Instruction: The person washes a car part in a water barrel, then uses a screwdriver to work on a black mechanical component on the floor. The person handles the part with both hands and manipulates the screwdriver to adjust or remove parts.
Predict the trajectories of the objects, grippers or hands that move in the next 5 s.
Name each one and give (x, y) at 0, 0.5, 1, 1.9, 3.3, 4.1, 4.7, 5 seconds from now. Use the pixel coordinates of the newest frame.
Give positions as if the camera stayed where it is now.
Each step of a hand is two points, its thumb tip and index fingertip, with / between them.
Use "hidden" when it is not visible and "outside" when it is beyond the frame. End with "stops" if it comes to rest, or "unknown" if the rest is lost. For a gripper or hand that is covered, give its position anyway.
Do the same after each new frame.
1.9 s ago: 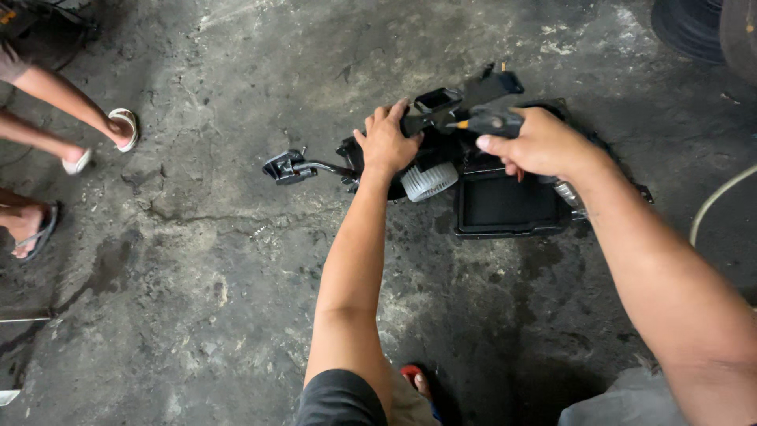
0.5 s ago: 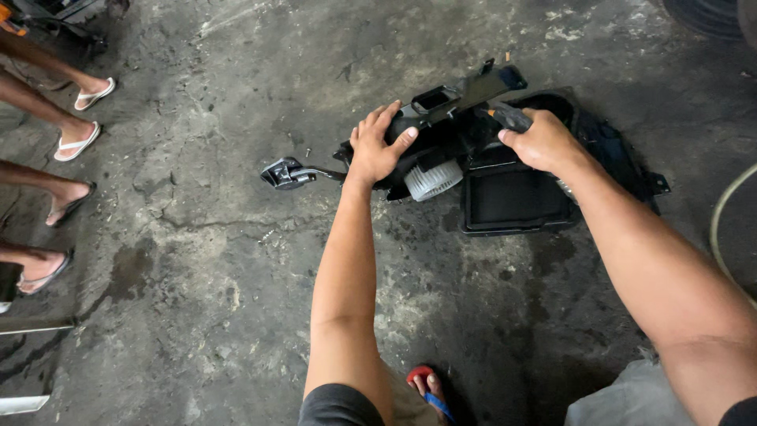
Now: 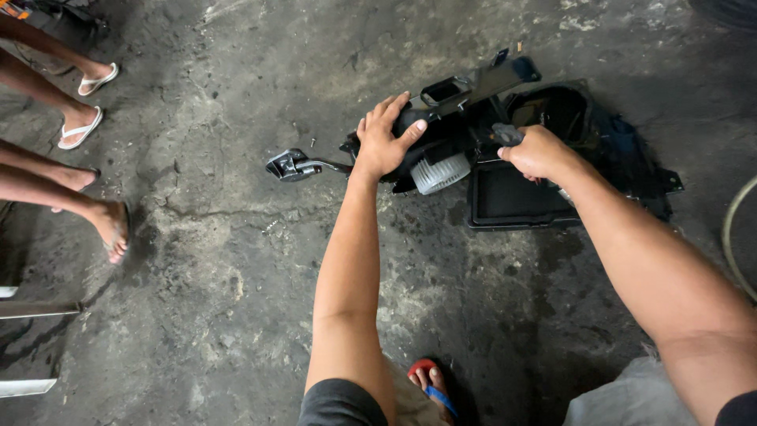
black air blow gun with orange nozzle: (507, 135) (489, 146) (470, 155) (477, 157) (476, 155) (484, 123) (455, 152) (411, 167)
left hand: (424, 126)/(407, 94) (425, 125)/(407, 93) (423, 125)/(406, 94) (418, 124)/(405, 96) (403, 115)/(405, 91) (385, 98)/(398, 95) (404, 107)/(397, 93) (431, 103)/(422, 86)
right hand: (500, 151)/(512, 159) (481, 165)/(488, 168) (463, 171)/(471, 163) (468, 172)/(473, 169) (466, 173)/(464, 166) (477, 148)/(488, 150) (450, 178)/(459, 177) (406, 189)/(411, 178)

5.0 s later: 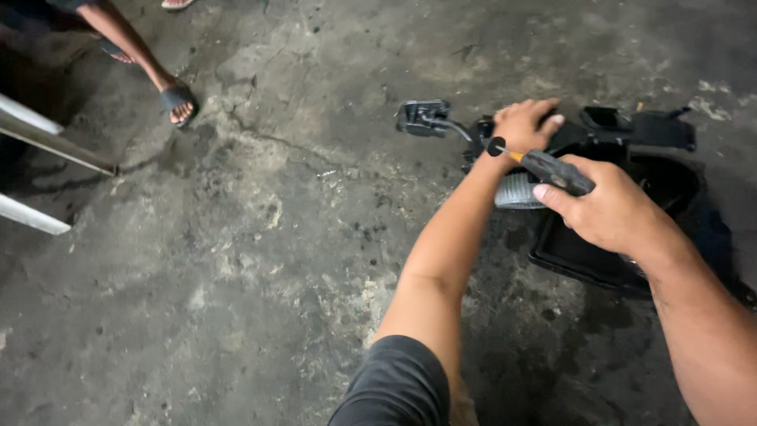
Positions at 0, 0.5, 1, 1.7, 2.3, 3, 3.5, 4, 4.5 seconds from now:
black blower housing with white fan and metal pipes: (542, 151) (591, 138) (571, 140) (568, 150) (573, 135) (552, 157) (527, 158) (498, 193) (502, 196)
black air blow gun with orange nozzle: (554, 172) (504, 136) (464, 157) (452, 172) (516, 160) (648, 198) (631, 210) (594, 188) (555, 185)
left hand: (560, 122)/(556, 102) (575, 119)/(570, 99) (575, 117)/(571, 96) (571, 115)/(566, 96) (569, 114)/(564, 95) (555, 144)/(558, 106) (486, 121)/(496, 88) (484, 148)/(503, 121) (528, 125)/(503, 121)
right hand: (538, 191)/(543, 182) (491, 158)/(496, 141) (454, 175)/(466, 160) (445, 186)/(458, 160) (502, 182)/(514, 172) (624, 211)/(640, 205) (617, 226)/(627, 229) (582, 203)/(589, 200) (546, 203)/(548, 200)

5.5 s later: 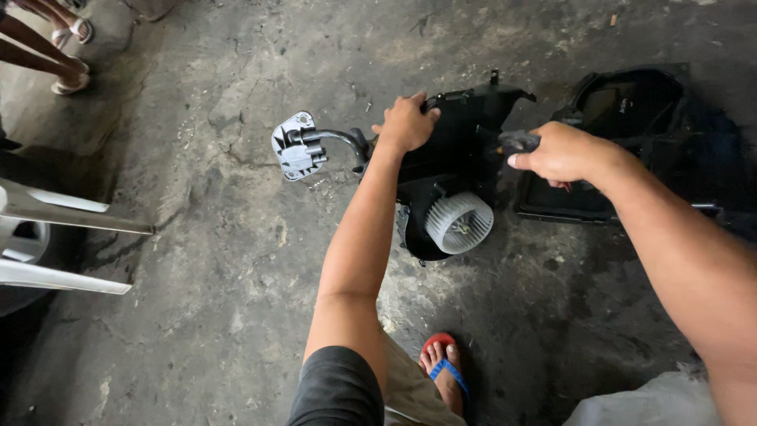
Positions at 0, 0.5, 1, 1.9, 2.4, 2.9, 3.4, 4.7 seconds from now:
black blower housing with white fan and metal pipes: (444, 166) (448, 166) (461, 163) (464, 166) (451, 167) stops
black air blow gun with orange nozzle: (518, 142) (532, 145) (523, 175) (475, 201) (461, 210) (444, 238) (462, 188) (475, 158)
left hand: (438, 115)/(426, 100) (442, 112)/(428, 95) (463, 107)/(451, 91) (472, 108)/(463, 86) (454, 107)/(443, 90) (444, 107)/(434, 90) (450, 107)/(445, 86) (455, 108)/(450, 88)
right hand: (515, 162)/(523, 166) (524, 157)/(542, 150) (518, 197)/(532, 204) (469, 219)/(471, 210) (459, 224)/(458, 207) (448, 254)/(453, 249) (458, 207)/(464, 203) (470, 173)/(480, 162)

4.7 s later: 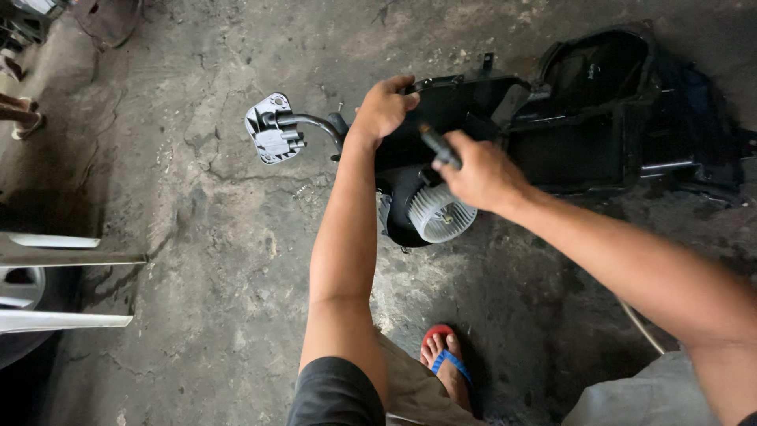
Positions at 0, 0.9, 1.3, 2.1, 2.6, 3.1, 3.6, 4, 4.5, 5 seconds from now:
black air blow gun with orange nozzle: (441, 148) (434, 178) (473, 164) (490, 179) (463, 220) (461, 236) (449, 249) (507, 205) (492, 164) (459, 186)
right hand: (438, 164)/(447, 151) (430, 192)/(442, 185) (471, 183)/(484, 190) (491, 198)/(505, 202) (466, 237)/(474, 229) (458, 253)/(467, 249) (453, 265)/(457, 254) (503, 224)/(522, 216) (487, 186)/(503, 189) (458, 206)/(454, 196)

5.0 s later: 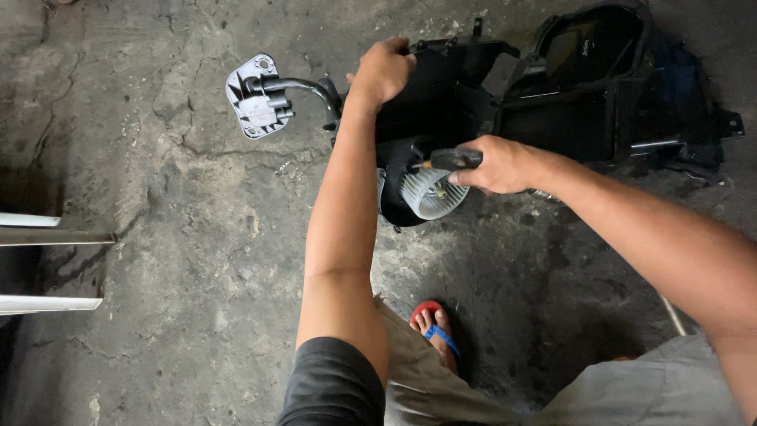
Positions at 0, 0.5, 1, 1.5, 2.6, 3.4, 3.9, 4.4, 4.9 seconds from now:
black air blow gun with orange nozzle: (455, 159) (495, 117) (496, 114) (506, 120) (442, 130) (535, 81) (526, 72) (530, 89) (520, 99)
left hand: (412, 58)/(406, 41) (414, 61)/(410, 46) (411, 60)/(407, 43) (410, 58)/(405, 40) (413, 63)/(416, 43) (386, 70)/(389, 54) (374, 70)/(377, 56) (381, 70)/(383, 55) (394, 63)/(396, 48)
right hand: (454, 179)/(449, 170) (489, 136)/(502, 131) (490, 134)/(503, 130) (504, 139)/(515, 140) (436, 149)/(439, 133) (524, 98)/(540, 95) (513, 95)/(525, 92) (522, 115)/(540, 124) (512, 121)/(519, 118)

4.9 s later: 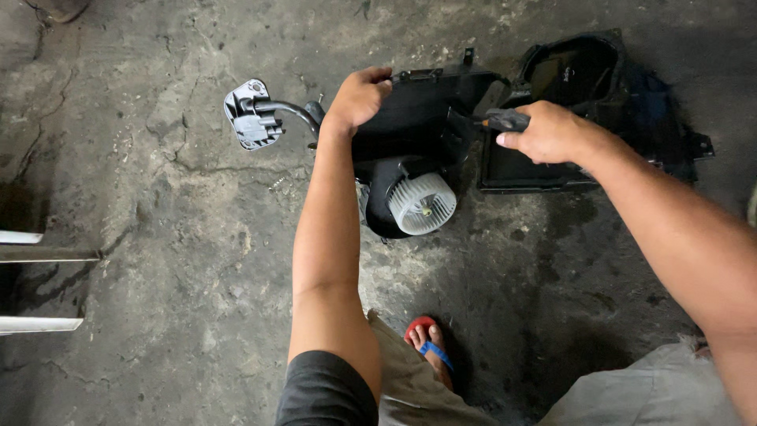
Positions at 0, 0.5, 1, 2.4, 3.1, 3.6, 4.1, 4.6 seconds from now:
black blower housing with white fan and metal pipes: (405, 142) (404, 141) (398, 142) (386, 147) (395, 145) stops
black air blow gun with orange nozzle: (506, 120) (495, 154) (480, 185) (462, 243) (430, 231) (431, 204) (436, 199) (441, 185)
left hand: (387, 85)/(389, 71) (388, 85)/(388, 70) (376, 87)/(377, 73) (352, 96)/(354, 83) (366, 88)/(366, 76) stops
right hand: (500, 139)/(506, 137) (494, 173)/(499, 172) (478, 200)/(486, 196) (461, 256)/(470, 254) (434, 243)/(430, 224) (430, 218)/(430, 203) (439, 214)/(446, 209) (442, 202)/(452, 196)

